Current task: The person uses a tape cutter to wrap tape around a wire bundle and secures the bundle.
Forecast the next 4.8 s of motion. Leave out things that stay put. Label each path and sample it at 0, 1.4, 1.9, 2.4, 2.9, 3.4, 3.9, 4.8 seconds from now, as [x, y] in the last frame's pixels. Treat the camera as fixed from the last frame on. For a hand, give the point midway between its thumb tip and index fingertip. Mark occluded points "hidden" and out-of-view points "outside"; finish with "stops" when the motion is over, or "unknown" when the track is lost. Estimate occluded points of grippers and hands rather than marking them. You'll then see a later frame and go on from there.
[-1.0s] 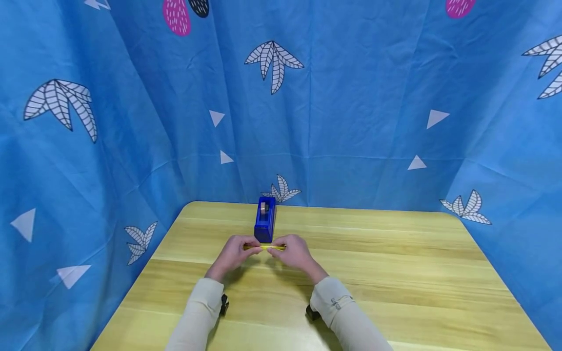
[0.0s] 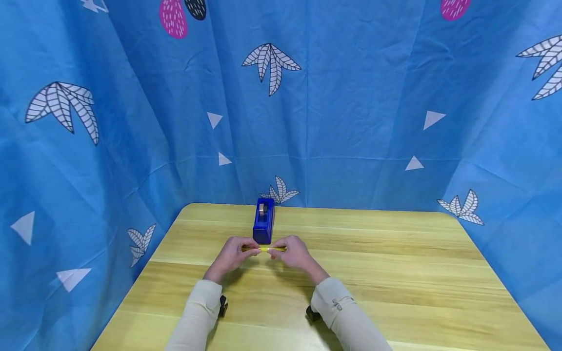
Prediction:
yellow wire bundle: [264, 248] [271, 248] [273, 248] [275, 247] [276, 248] [277, 243] [281, 243] [282, 247]
right hand: [271, 250] [284, 249] [289, 249] [290, 247] [292, 245] [298, 241] [302, 241] [303, 247]

